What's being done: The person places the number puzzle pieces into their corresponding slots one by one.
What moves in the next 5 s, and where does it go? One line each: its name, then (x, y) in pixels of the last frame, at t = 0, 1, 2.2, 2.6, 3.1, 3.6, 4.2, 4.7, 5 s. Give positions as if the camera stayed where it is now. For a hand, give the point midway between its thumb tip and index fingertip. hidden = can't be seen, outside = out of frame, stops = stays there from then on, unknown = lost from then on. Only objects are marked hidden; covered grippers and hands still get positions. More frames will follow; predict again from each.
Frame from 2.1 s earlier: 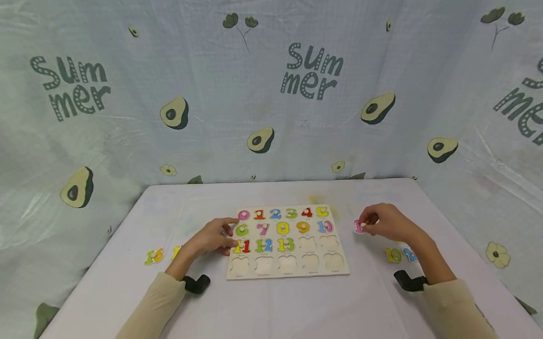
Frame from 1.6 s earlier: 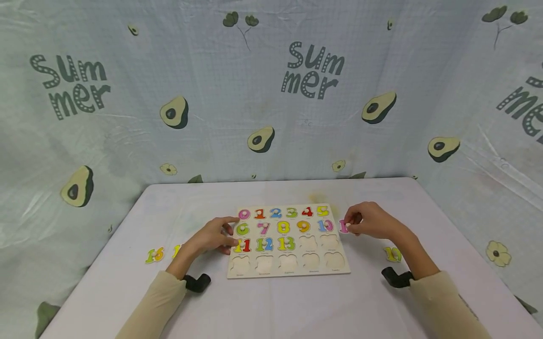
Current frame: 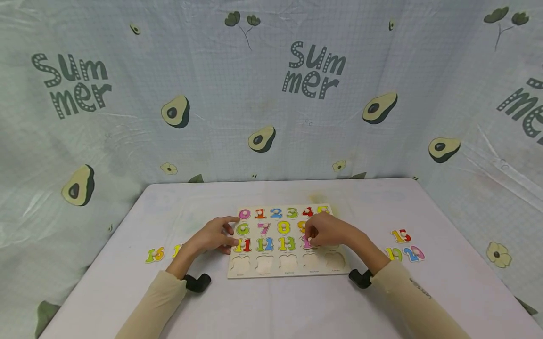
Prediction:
right hand: (306, 242) (304, 243) (305, 244) (316, 233) (347, 222) (378, 225) (394, 234) (397, 236) (398, 237)

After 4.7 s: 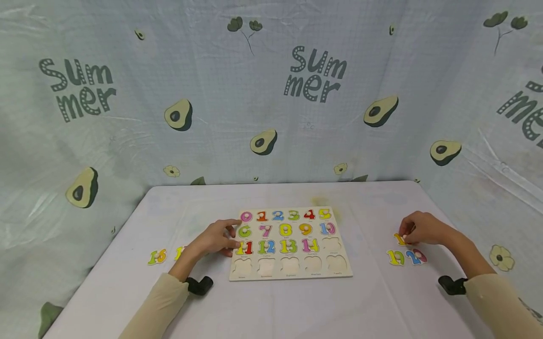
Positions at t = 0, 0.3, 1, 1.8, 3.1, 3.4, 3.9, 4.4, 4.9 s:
yellow and red number 15 puzzle piece: (403, 239) (403, 238) (391, 232) (358, 236) (336, 243) (333, 243) stops
right hand: (400, 239) (400, 239) (387, 233) (354, 237) (330, 244) (330, 243) stops

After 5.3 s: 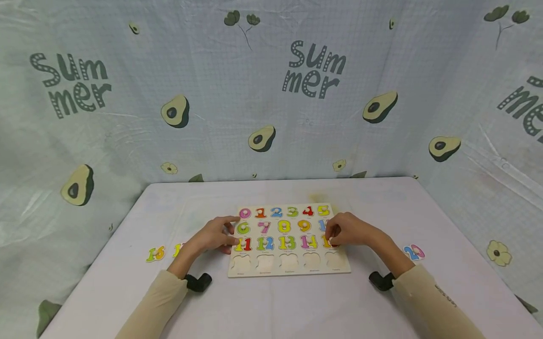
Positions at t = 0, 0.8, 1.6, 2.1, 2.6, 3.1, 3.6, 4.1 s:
green and orange number 16 puzzle piece: (156, 253) (156, 253) (156, 253) (155, 254) (156, 254) (156, 254) (157, 251) (171, 243)
left hand: (236, 231) (233, 225) (167, 225) (152, 248) (153, 254) (154, 253) (154, 249) (168, 244)

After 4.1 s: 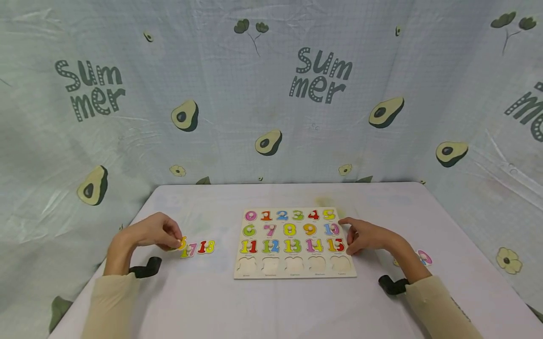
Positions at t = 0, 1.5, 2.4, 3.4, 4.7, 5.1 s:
green and orange number 16 puzzle piece: (179, 243) (235, 263) (245, 266) stops
left hand: (176, 244) (233, 261) (244, 265) (246, 267) (189, 242) (188, 248)

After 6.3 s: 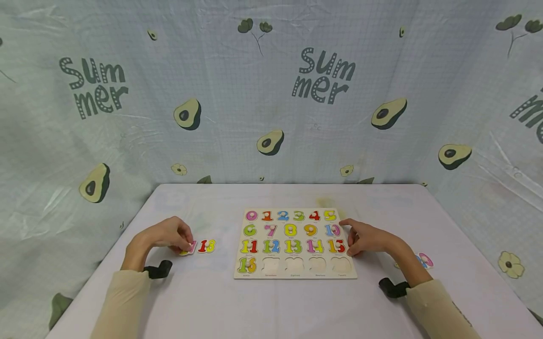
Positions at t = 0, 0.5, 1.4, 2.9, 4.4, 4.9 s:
yellow and pink number 17 puzzle piece: (188, 249) (189, 243) (203, 241) (253, 249) (270, 265) (270, 267)
left hand: (188, 248) (188, 244) (201, 242) (253, 250) (270, 265) (272, 266)

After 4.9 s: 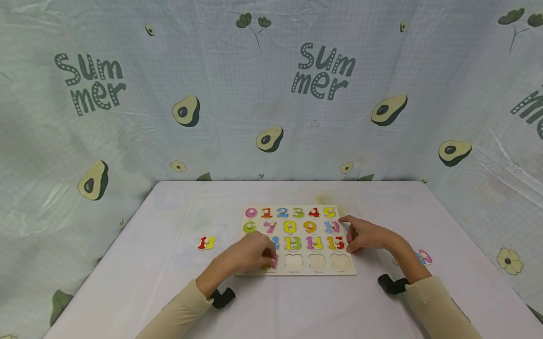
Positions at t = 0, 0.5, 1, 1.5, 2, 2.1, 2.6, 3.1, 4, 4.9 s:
left hand: (271, 263) (271, 264) (266, 255) (241, 235) (218, 228) (215, 228) (207, 233) (205, 239) (203, 244) (209, 239)

